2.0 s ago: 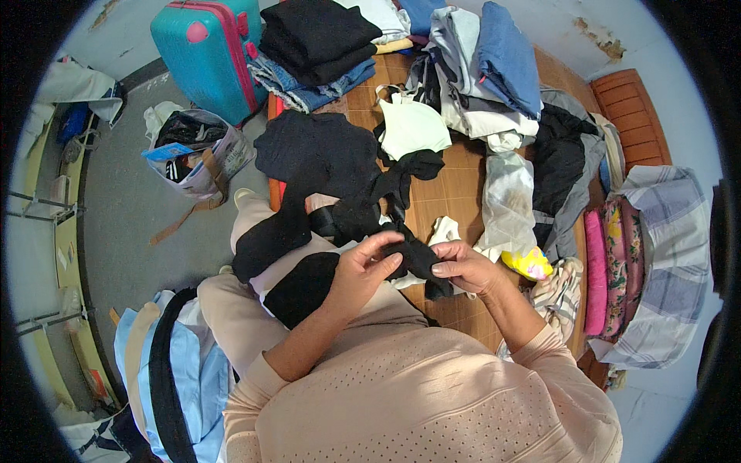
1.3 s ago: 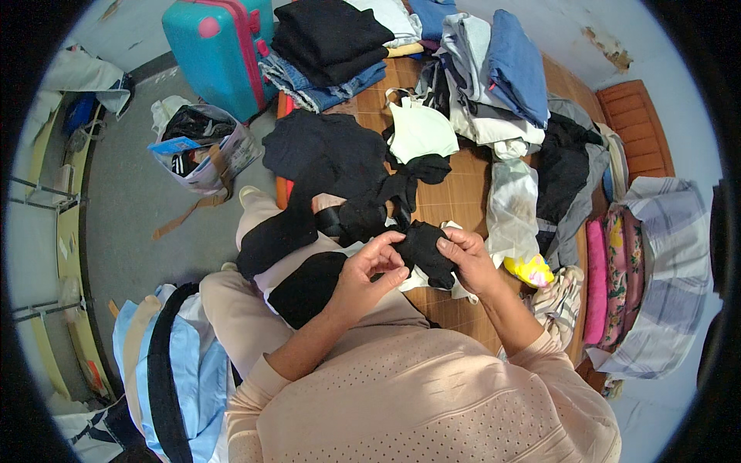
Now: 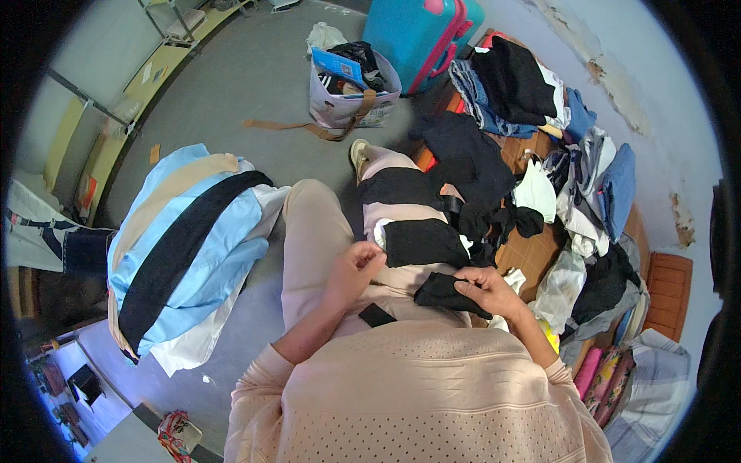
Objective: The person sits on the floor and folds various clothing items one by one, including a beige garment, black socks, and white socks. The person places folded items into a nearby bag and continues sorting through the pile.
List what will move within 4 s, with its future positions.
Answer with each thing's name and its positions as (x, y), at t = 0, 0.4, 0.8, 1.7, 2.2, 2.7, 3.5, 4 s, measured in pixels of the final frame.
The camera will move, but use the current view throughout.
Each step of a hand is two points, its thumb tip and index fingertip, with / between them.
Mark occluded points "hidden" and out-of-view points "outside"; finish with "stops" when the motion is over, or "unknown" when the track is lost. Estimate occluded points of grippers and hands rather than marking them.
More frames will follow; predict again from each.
black sock: (446, 293) (434, 284) (428, 279) (428, 250) (426, 250) (438, 256) (434, 260) (444, 251)
left hand: (383, 258)/(381, 255) (395, 257)/(394, 252) (398, 248)/(392, 245) (394, 239)/(393, 231) (380, 263)/(398, 256) (440, 232)/(439, 221) (430, 246)/(428, 237) (427, 237)/(429, 228)
right hand: (456, 288)/(451, 283) (441, 282)/(436, 275) (441, 275)/(434, 268) (488, 272)/(478, 246) (479, 273)/(479, 264) (475, 257)/(471, 250) (476, 286)/(485, 284) (493, 276)/(502, 272)

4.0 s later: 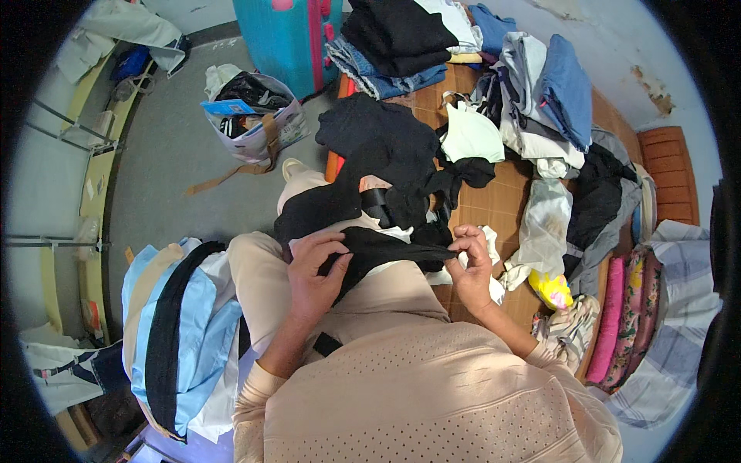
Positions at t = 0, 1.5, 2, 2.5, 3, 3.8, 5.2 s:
black sock: (384, 250) (419, 271) (470, 223) (478, 216) stops
black sock: (472, 172) (472, 172) (473, 170) (506, 164) (459, 215) (428, 276) (427, 193)
left hand: (345, 254)/(341, 246) (384, 291)/(388, 251) (387, 298)/(392, 272) (390, 289)/(397, 269) (422, 250)/(417, 213) (400, 295)/(407, 278) (388, 199)/(405, 202)
right hand: (447, 256)/(453, 250) (484, 254)/(486, 240) (484, 184)/(493, 167) (523, 161)/(508, 157) (489, 209)/(464, 194) (462, 280)/(467, 277) (476, 197)/(468, 173)

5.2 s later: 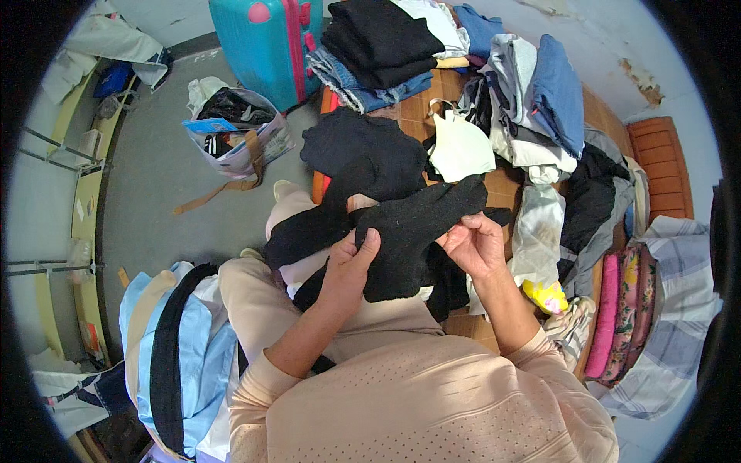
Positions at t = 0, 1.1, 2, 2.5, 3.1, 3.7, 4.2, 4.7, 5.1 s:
black sock: (415, 226) (394, 313) (338, 289) (330, 289) (313, 323) (318, 304) (318, 301) (319, 295) (302, 306)
black sock: (310, 292) (310, 292) hidden hidden (300, 319) (324, 295) (326, 291) (325, 285) (310, 292)
white sock: (386, 253) (386, 253) (386, 253) (386, 253) (386, 253) (373, 256) (360, 254) (360, 254) (356, 266)
left hand: (376, 228)/(393, 228) (375, 337)/(375, 324) (319, 306)/(312, 284) (308, 296)/(299, 280) (315, 318)/(281, 290) (284, 277)/(288, 273) (287, 278)/(290, 274) (290, 280)/(290, 273) (277, 290)/(267, 265)
right hand: (466, 218)/(457, 194) (457, 287)/(456, 274) (355, 257)/(354, 252) (356, 252)/(358, 244) (351, 295)/(360, 276) (388, 250)/(382, 240) (387, 285)/(395, 284) (393, 256)/(397, 254) (391, 232)/(388, 237)

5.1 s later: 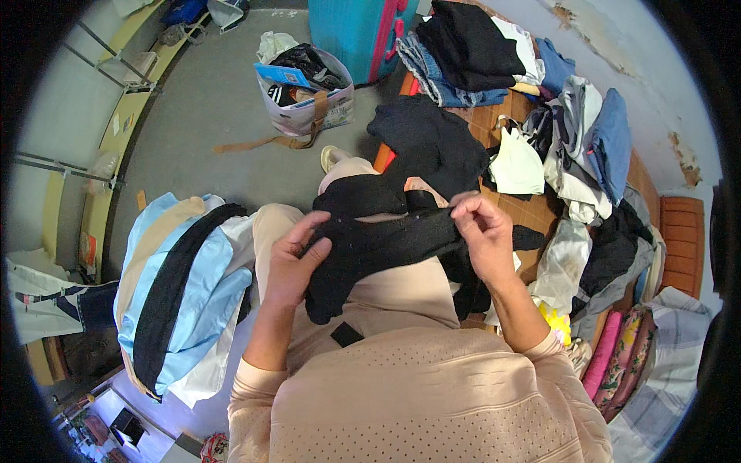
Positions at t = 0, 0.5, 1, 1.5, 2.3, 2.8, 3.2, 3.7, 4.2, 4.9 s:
black sock: (376, 247) (337, 253) (305, 243) (400, 278) (414, 250) (442, 252) stops
black sock: (379, 240) (334, 253) (295, 247) (371, 287) (392, 257) (393, 257) hidden hidden hidden hidden
white sock: (404, 240) (393, 252) (417, 232) (465, 188) stops
black sock: hidden (464, 247) (464, 247) (464, 247) (464, 249) (510, 235) (493, 205) (501, 177) (491, 191) (456, 185)
left hand: (328, 237)/(326, 210) (283, 260)/(288, 249) (238, 263)/(233, 237) (338, 302)/(352, 296) (332, 263)/(339, 234) (341, 225)/(345, 206) (478, 211)/(476, 205) (454, 184)/(461, 185) (453, 172)/(457, 175) (413, 157)/(423, 155)
right hand: (456, 212)/(454, 215) (399, 242)/(396, 223) (455, 218)/(454, 217) (418, 300)/(417, 227) (462, 257)/(472, 244) (523, 246)/(517, 229) (511, 201)/(506, 199) (549, 183)/(527, 170) (539, 201)/(534, 190) (532, 198)/(527, 181)

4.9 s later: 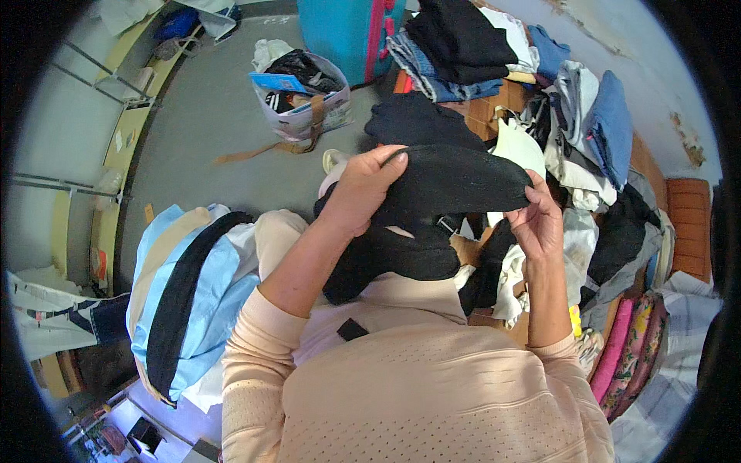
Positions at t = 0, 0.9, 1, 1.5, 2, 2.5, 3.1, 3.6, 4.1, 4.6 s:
black sock: (446, 182) (372, 252) (373, 251) (368, 260) (414, 250) (414, 250) (414, 250) (414, 250) (414, 250) hidden
long black sock: (484, 275) (484, 275) (484, 275) (484, 275) (484, 275) (491, 271) (537, 253) (528, 240) (522, 235) (426, 226)
left hand: (405, 156)/(416, 153) (353, 236)/(364, 221) (356, 238)/(361, 217) (344, 275)/(342, 229) (322, 261)/(319, 223) (376, 241)/(387, 222) (490, 290)/(499, 257) (454, 253)/(465, 230) (441, 234)/(444, 204) (357, 173)/(373, 149)
right hand: (530, 189)/(525, 172) (471, 216)/(465, 209) (472, 221)/(466, 214) (458, 256)/(455, 248) (508, 249)/(508, 247) (515, 274)/(517, 276) (568, 231)/(558, 231) (573, 239)/(567, 240) (568, 237)/(564, 239) (510, 231)/(497, 228)

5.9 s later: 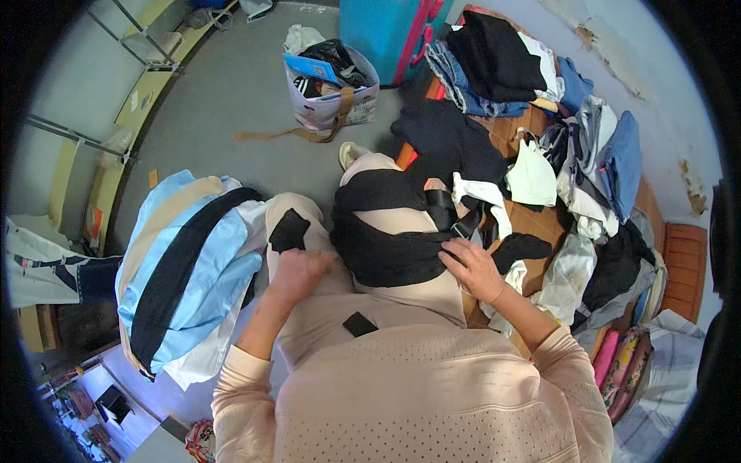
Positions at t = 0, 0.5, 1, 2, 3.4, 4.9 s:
black sock: (520, 248) (520, 248) (520, 248) (520, 248) (531, 243) (533, 216)
long black sock: (382, 255) (378, 255) (346, 260) (404, 213) (460, 245) (460, 245)
left hand: (323, 262)/(329, 256) (363, 275)/(359, 266) (417, 312)/(424, 261) (351, 224)/(353, 211) (394, 276)/(404, 243) (510, 217)/(504, 210)
right hand: (459, 267)/(448, 254) (442, 281)/(430, 264) (410, 275)/(391, 270) (473, 224)/(467, 201) (509, 252)/(513, 233) (517, 254)/(524, 225)

